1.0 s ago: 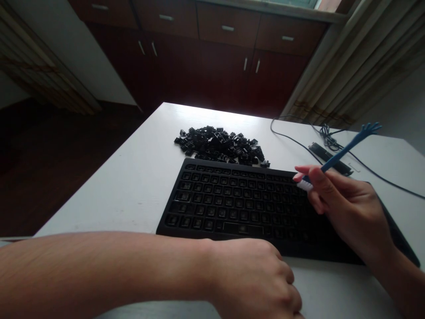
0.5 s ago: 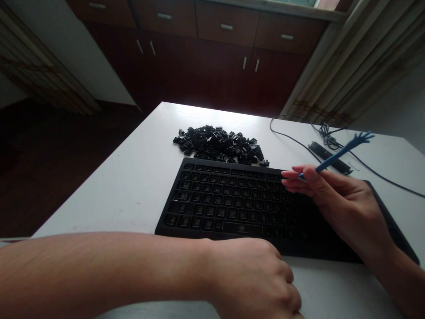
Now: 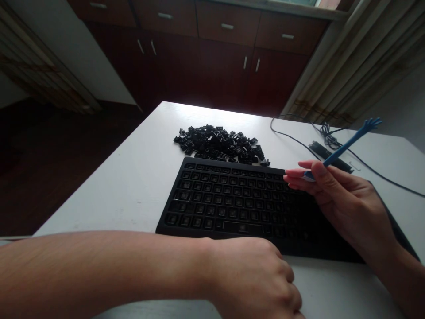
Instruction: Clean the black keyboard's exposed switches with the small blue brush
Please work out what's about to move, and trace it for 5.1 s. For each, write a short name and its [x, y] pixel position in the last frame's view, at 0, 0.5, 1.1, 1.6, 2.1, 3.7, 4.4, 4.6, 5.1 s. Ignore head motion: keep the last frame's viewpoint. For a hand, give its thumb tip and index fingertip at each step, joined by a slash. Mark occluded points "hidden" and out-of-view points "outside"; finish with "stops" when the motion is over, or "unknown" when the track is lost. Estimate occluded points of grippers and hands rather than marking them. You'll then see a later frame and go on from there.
small blue brush with white bristles: [339, 152] [336, 153] [334, 154] [335, 153] [323, 170] hidden [343, 192] [341, 193] [332, 210]
left hand: outside/[271, 315] outside/[270, 315] outside/[270, 314] outside/[270, 316] outside/[270, 314] outside outside outside outside

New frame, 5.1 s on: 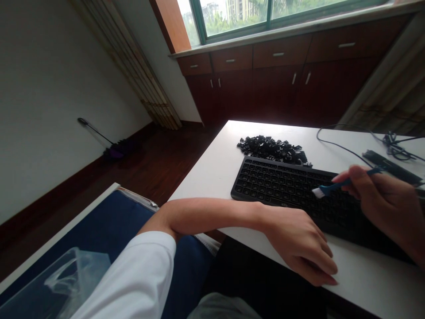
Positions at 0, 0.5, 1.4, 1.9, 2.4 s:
small blue brush with white bristles: [347, 182] [357, 172] [366, 218] [394, 204] outside
left hand: [335, 291]/[310, 270] [261, 138]/[252, 153] [235, 198]/[236, 184] [241, 197]/[240, 188] [248, 178]/[245, 177]
right hand: [346, 172]/[336, 181] [354, 175]/[347, 172] [374, 214]/[356, 207] [392, 209]/[374, 196] outside/[423, 183]

